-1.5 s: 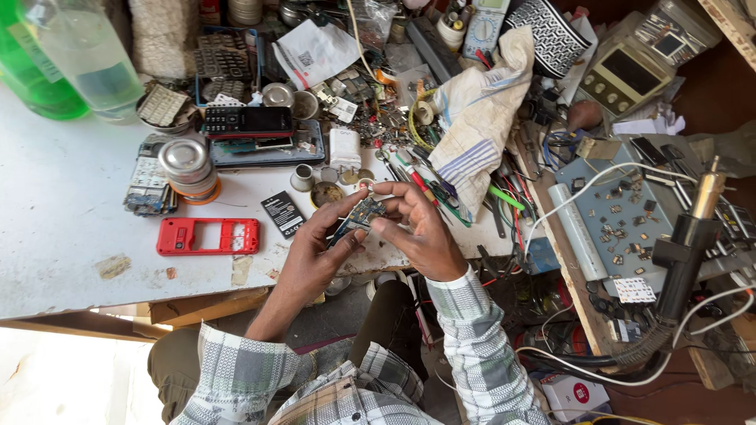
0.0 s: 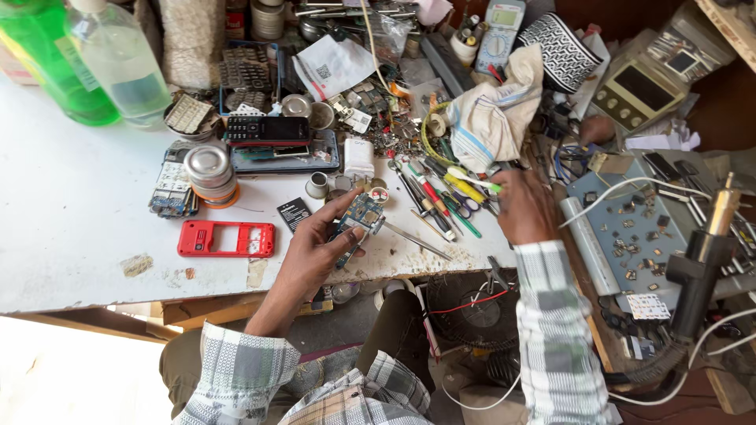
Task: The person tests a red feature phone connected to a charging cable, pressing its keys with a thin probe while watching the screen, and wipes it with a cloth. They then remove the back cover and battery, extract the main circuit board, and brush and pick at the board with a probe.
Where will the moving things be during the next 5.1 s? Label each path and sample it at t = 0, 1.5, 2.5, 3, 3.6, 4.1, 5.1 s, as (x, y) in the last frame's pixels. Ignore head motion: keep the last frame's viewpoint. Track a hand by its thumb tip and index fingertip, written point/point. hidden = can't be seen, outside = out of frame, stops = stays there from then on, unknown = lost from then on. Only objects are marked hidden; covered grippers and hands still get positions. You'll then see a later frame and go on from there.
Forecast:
green and white toothbrush: (482, 183) (449, 209) (424, 230) (426, 210) (430, 209) (437, 202) (420, 191)
left hand: (363, 232)/(362, 188) (376, 236)/(376, 191) (371, 234)/(370, 188) (375, 235)/(376, 194) (371, 237)/(375, 195) (373, 242)/(380, 197) (375, 248)/(376, 199)
right hand: (504, 202)/(499, 178) (445, 214)/(452, 208) (418, 234)/(422, 225) (424, 215)/(429, 209) (426, 222)/(429, 217) (421, 206)/(423, 212) (409, 195)/(405, 199)

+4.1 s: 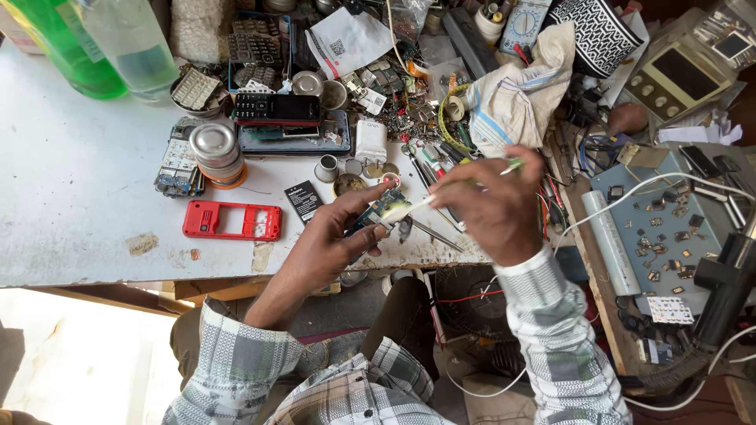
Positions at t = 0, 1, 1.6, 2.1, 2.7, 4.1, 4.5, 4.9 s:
blue phone circuit board: (377, 214) (378, 218) (371, 219) (370, 221) (374, 219) (366, 239) (370, 233) (373, 218)
green and white toothbrush: (451, 191) (434, 178) (447, 189) (454, 175) (494, 177) (521, 182) stops
thin wooden pick: hidden hidden hidden hidden hidden (457, 200) (461, 218) (443, 234)
left hand: (383, 230)/(391, 183) (384, 236)/(388, 185) (378, 232)/(383, 186) (381, 236)/(388, 189) (380, 234)/(386, 187) (368, 247)/(375, 210) (368, 244)/(376, 202) (378, 228)/(383, 186)
right hand: (434, 194)/(436, 201) (422, 183)/(418, 186) (428, 199)/(430, 193) (438, 173)/(438, 186) (491, 174)/(495, 174) (457, 201)/(461, 195) (462, 223)/(462, 212) (439, 224)/(427, 212)

